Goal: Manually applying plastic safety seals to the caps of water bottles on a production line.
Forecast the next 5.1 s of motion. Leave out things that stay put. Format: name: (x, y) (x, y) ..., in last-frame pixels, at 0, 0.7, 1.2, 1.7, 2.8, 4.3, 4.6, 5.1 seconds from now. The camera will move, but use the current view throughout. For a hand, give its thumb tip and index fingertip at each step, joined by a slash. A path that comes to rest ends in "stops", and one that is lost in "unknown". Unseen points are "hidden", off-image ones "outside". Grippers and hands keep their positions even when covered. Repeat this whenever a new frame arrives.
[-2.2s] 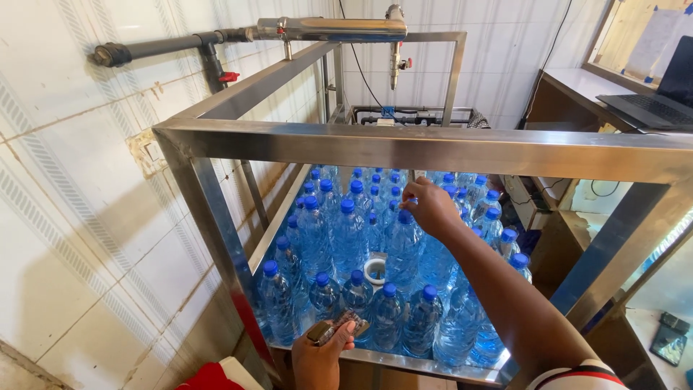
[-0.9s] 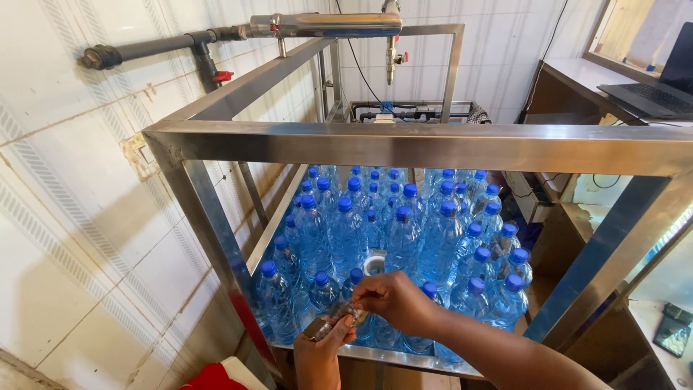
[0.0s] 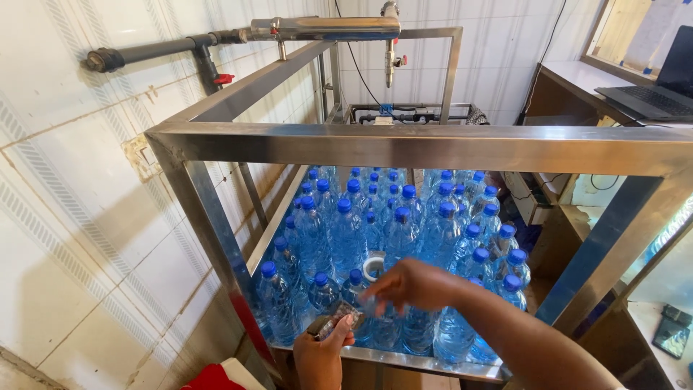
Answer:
stack of clear plastic seals: (336, 323) (332, 324) (332, 319) (320, 316) (309, 327) (299, 323) (290, 329) (268, 343)
clear plastic seal: hidden hidden hidden (332, 301) (347, 199) (343, 206) (343, 206) hidden
clear plastic seal: hidden hidden hidden hidden hidden (314, 312) (306, 329) (309, 195)
left hand: (349, 314)/(347, 321) (344, 315)/(337, 319) (342, 310)/(340, 316) (330, 306)/(331, 311) (318, 317)/(313, 322) (311, 314)/(309, 324) (309, 314)/(306, 326) (273, 332)/(277, 345)
right hand: (382, 290)/(366, 290) (406, 179)/(407, 176) (399, 199)/(393, 185) (337, 297)/(335, 302) (346, 196)/(347, 192) (312, 306)/(308, 311) (315, 328)/(311, 330) (313, 194)/(310, 193)

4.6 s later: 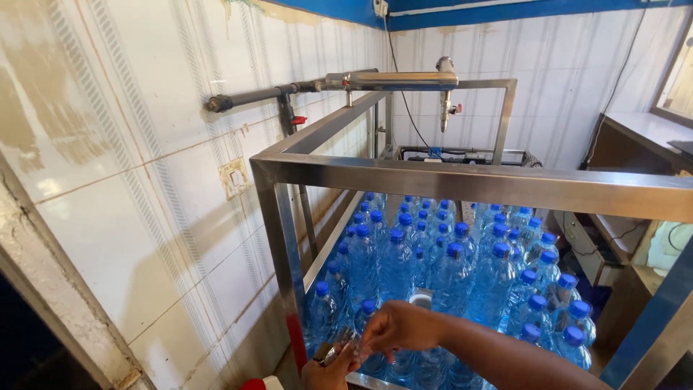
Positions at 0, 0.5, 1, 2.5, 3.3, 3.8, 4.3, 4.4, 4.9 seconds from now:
stack of clear plastic seals: (336, 349) (314, 360) (311, 365) (326, 357) (313, 340) (315, 335) (315, 342) (317, 344) (328, 345)
clear plastic seal: (355, 347) (364, 223) hidden hidden hidden hidden hidden hidden hidden
left hand: (355, 337)/(350, 349) (320, 349)/(321, 363) (313, 353)/(316, 367) (332, 342)/(335, 356) (317, 334)/(322, 333) (323, 321)/(327, 335) (332, 329)/(332, 332) (339, 341)/(335, 335) (337, 335)/(335, 343)
right hand: (364, 347)/(360, 349) (367, 222)/(364, 221) (360, 235)/(352, 231) (362, 268)/(354, 267) (374, 207)/(374, 202) (373, 222)/(373, 209) (339, 322)/(338, 318) (342, 321)/(339, 324) (346, 325)/(339, 324)

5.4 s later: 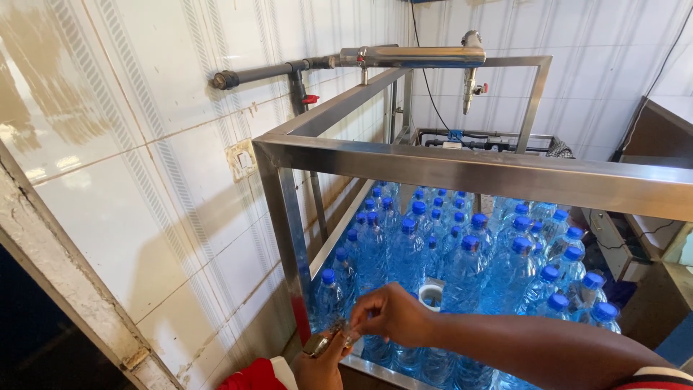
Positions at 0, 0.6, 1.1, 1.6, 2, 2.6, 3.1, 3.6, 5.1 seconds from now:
stack of clear plastic seals: (328, 339) (322, 336) (319, 336) (320, 337) (322, 337) (319, 337) (323, 338) (320, 342) (313, 338)
clear plastic seal: (351, 333) (417, 202) hidden hidden hidden hidden hidden hidden hidden
clear plastic seal: hidden hidden hidden hidden hidden (339, 323) (341, 329) (336, 273) (330, 276)
left hand: (344, 327)/(342, 334) (331, 322)/(331, 331) (324, 321)/(324, 330) (328, 323)/(329, 331) (330, 324)/(330, 331) (329, 319)/(332, 322) (333, 325)/(332, 333) (323, 325)/(324, 342) (313, 323)/(314, 334)
right hand: (350, 331)/(349, 330) (417, 194)/(417, 198) (410, 202)/(410, 204) (410, 200)/(412, 195) (416, 224)/(409, 207) (338, 320)/(338, 318) (344, 319)/(342, 325) (340, 276)/(335, 268) (332, 269)/(330, 271)

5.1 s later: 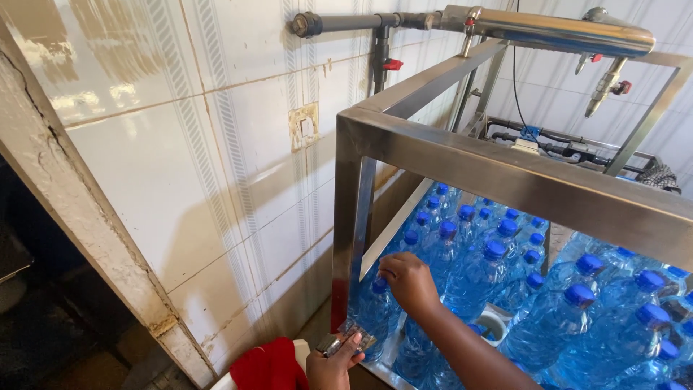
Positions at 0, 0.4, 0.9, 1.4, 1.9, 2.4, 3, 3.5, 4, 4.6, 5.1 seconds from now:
stack of clear plastic seals: (349, 341) (351, 345) (353, 350) (358, 353) (360, 360) (351, 360) (358, 351) (359, 347) (351, 352) (355, 353) (353, 361)
clear plastic seal: hidden hidden hidden hidden hidden (371, 350) (382, 347) (398, 259) (395, 243) hidden hidden
left hand: (352, 326)/(349, 336) (357, 331)/(354, 339) (359, 334)/(358, 343) (364, 340)/(364, 346) (367, 345)/(364, 352) (364, 345)/(366, 345) (371, 342)/(361, 346) (366, 332)/(365, 346) (356, 338)/(355, 346) (363, 339)/(363, 350) (363, 348)/(363, 355)
right hand: (382, 271)/(380, 273) (386, 272)/(380, 273) (403, 287)/(374, 268) (410, 303)/(374, 272) (381, 289)/(370, 275) (371, 353)/(374, 347) (387, 345)/(385, 345) (408, 262)/(406, 252) (399, 250)/(394, 237) (407, 270)/(395, 245) (383, 268)/(387, 246)

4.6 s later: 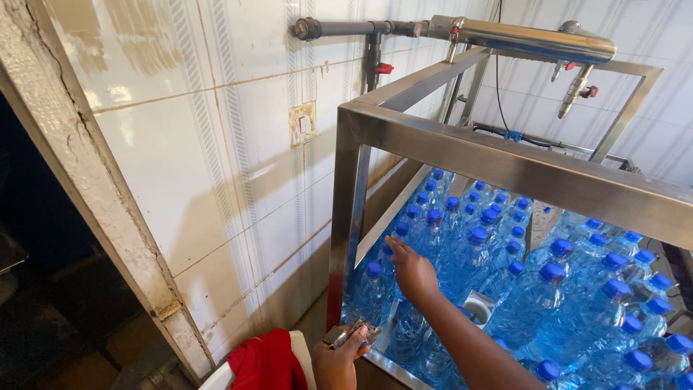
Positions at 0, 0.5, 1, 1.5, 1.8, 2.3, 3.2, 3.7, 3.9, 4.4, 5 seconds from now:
stack of clear plastic seals: (352, 335) (351, 340) (348, 342) (357, 344) (359, 345) (347, 349) (333, 358) (331, 360) (334, 360) (338, 354) (388, 352)
clear plastic seal: hidden hidden hidden (377, 334) (378, 333) (386, 247) hidden hidden hidden hidden hidden
left hand: (360, 321)/(360, 332) (360, 328)/(360, 335) (354, 329)/(351, 333) (371, 333)/(371, 333) (371, 333)/(364, 335) (354, 338)/(354, 342) (341, 343)/(341, 349) (341, 345)/(341, 351) (343, 346)/(343, 351) (347, 342)/(347, 347) (400, 343)/(395, 347)
right hand: (399, 260)/(389, 236) (377, 259)/(381, 239) (394, 251)/(377, 235) (380, 328)/(377, 332) (384, 330)/(384, 331) (380, 250)/(378, 249) (413, 218)/(417, 219) (409, 211)/(407, 215) (409, 222)/(407, 225) (391, 216)/(387, 217) (407, 345)/(409, 347)

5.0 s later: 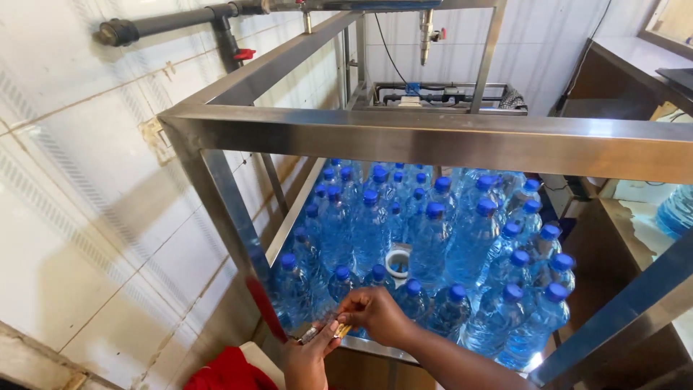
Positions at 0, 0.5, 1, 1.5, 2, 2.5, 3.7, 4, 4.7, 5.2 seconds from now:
stack of clear plastic seals: (323, 330) (320, 327) (316, 328) (316, 322) (322, 320) (318, 320) (331, 320) (332, 322) (335, 322) (345, 321)
clear plastic seal: (337, 321) (338, 325) (338, 269) stops
clear plastic seal: hidden hidden hidden hidden hidden (335, 308) (376, 269) stops
left hand: (330, 317)/(329, 322) (337, 317)/(324, 328) (324, 316)/(313, 321) (324, 310)/(309, 317) (330, 309)/(312, 310) (333, 306)/(333, 310) (343, 309)/(336, 317) (343, 310)/(336, 317) (344, 310)/(339, 313) (357, 311)/(351, 316)
right hand: (335, 317)/(337, 319) (352, 316)/(338, 322) (337, 269)/(337, 269) (360, 288)/(329, 266) (342, 287)/(333, 270) (336, 314)/(338, 311) (380, 270)/(374, 267) (374, 266)/(370, 260) (371, 288)/(371, 267) (364, 311)/(362, 313)

